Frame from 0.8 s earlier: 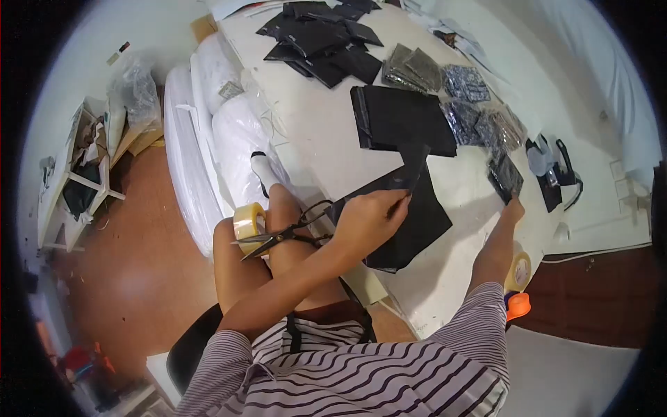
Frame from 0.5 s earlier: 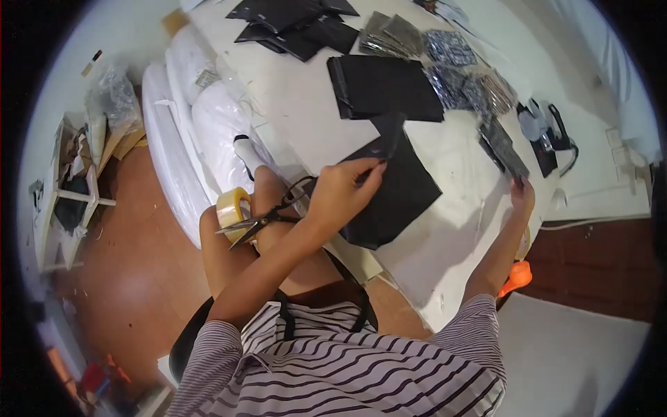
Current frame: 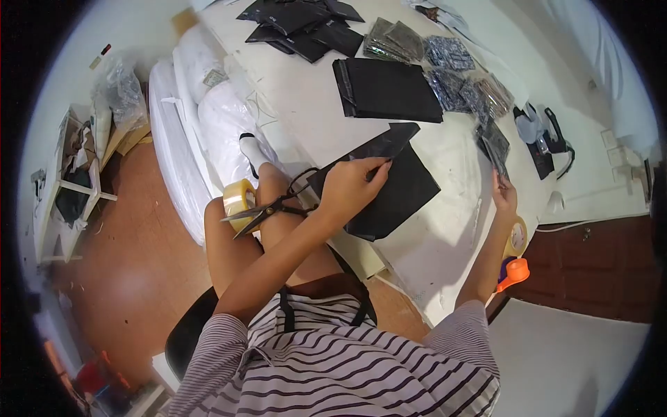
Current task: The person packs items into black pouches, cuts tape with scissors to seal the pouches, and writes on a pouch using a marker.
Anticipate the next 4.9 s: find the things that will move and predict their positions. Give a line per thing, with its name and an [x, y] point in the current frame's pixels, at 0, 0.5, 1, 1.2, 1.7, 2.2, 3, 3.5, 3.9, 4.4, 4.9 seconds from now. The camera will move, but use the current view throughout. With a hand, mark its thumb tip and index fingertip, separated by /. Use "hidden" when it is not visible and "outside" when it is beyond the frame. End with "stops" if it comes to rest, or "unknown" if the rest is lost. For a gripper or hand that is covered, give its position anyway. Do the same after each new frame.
black plastic pouch: [384, 188] [386, 184] [399, 200] [408, 190] [406, 198] [399, 207] [376, 191] [376, 193] [389, 194] [388, 188] [391, 189]
small clear packet of dark items: [497, 158] [414, 227] hidden hidden hidden hidden hidden hidden hidden hidden hidden
left hand: [387, 167]/[385, 163] [423, 192]/[422, 183] [424, 169]/[415, 135] [391, 171]/[386, 175] [389, 171]/[390, 176] [393, 185]/[390, 190] [352, 175]/[362, 179] [338, 179]/[349, 178] [348, 172]/[358, 174] [378, 158]/[382, 165] [382, 172]/[384, 172]
right hand: [503, 177]/[501, 171] [422, 221]/[421, 205] [431, 207]/[421, 194] [438, 203]/[427, 190] [450, 184]/[439, 174] [444, 189]/[432, 180] [408, 210]/[412, 201] [425, 208]/[422, 191] [429, 228]/[426, 217] [418, 192]/[415, 183] [424, 186]/[421, 179]

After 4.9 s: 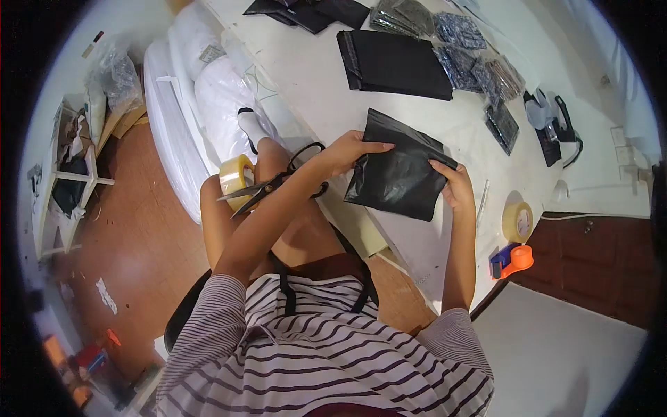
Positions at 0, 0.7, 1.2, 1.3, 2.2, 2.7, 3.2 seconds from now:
black plastic pouch: [399, 167] [405, 171] [399, 189] [400, 190] [398, 191] [396, 183] [395, 182]
left hand: [390, 149]/[391, 149] [392, 153]/[397, 145] [370, 185]/[385, 178] [367, 193]/[382, 187] [366, 225]/[381, 214] [359, 212]/[377, 198] [376, 214]/[398, 203]
right hand: [433, 165]/[430, 158] [447, 169]/[447, 160] [438, 204]/[439, 192] [437, 208]/[439, 190] [427, 216]/[422, 203] [408, 229]/[410, 210] [450, 221]/[458, 207]

